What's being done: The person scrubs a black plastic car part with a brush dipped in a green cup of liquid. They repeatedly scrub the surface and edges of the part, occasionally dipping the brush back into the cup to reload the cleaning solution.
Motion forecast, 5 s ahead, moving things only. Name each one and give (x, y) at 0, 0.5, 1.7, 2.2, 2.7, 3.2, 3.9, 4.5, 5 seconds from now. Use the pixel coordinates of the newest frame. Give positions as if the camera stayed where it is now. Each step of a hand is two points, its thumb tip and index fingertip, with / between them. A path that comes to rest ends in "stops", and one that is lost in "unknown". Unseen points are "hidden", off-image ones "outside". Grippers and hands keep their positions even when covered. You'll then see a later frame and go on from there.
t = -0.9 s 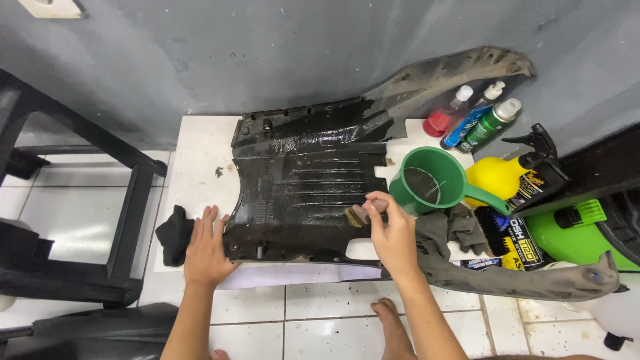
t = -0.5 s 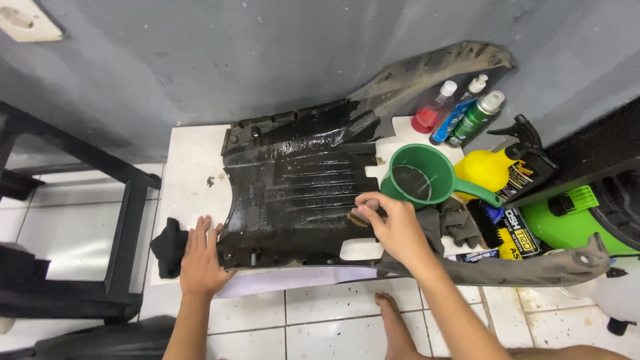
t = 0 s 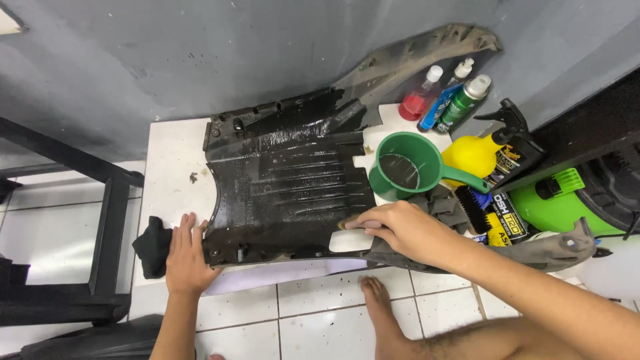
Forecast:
small brush with pinkish handle: (360, 224) (375, 216) (411, 224) (412, 233) (422, 245) (437, 242) (434, 237) (435, 236) (426, 241)
left hand: (234, 261)/(205, 222) (232, 262)/(204, 222) (221, 257)/(208, 225) (228, 265)/(206, 225) (231, 268)/(209, 229) (233, 271)/(212, 231) (235, 271)/(214, 231) (224, 275)/(199, 241) (219, 278)/(215, 282)
right hand: (366, 233)/(347, 225) (385, 217)/(375, 212) (428, 228)/(432, 224) (429, 234)/(434, 228) (431, 240)/(441, 234) (453, 235)/(460, 232) (450, 240)/(451, 237) (450, 236)/(455, 231) (443, 246)/(443, 238)

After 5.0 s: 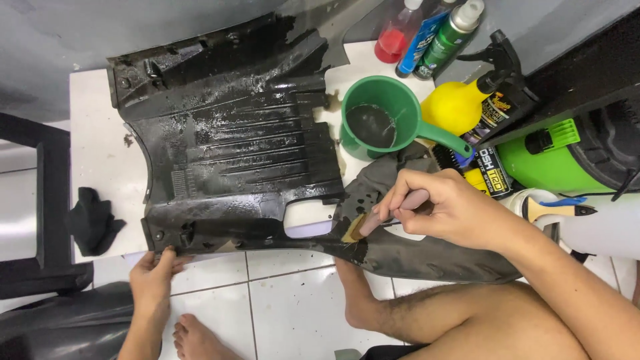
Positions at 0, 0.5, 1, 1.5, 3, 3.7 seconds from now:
black plastic vehicle panel: (253, 146) (236, 151) stops
small brush with pinkish handle: (380, 216) (360, 207) (359, 201) (343, 209) (324, 256) (353, 224)
left hand: (173, 249)/(171, 252) (160, 251)/(152, 262) (162, 253)/(154, 245) (162, 251)/(153, 243) (163, 252)/(153, 242) (161, 252)/(151, 255)
right hand: (399, 221)/(400, 213) (370, 209)/(365, 205) (361, 208)/(352, 209) (342, 218)/(338, 219) (330, 276)/(336, 279) (367, 235)/(362, 237)

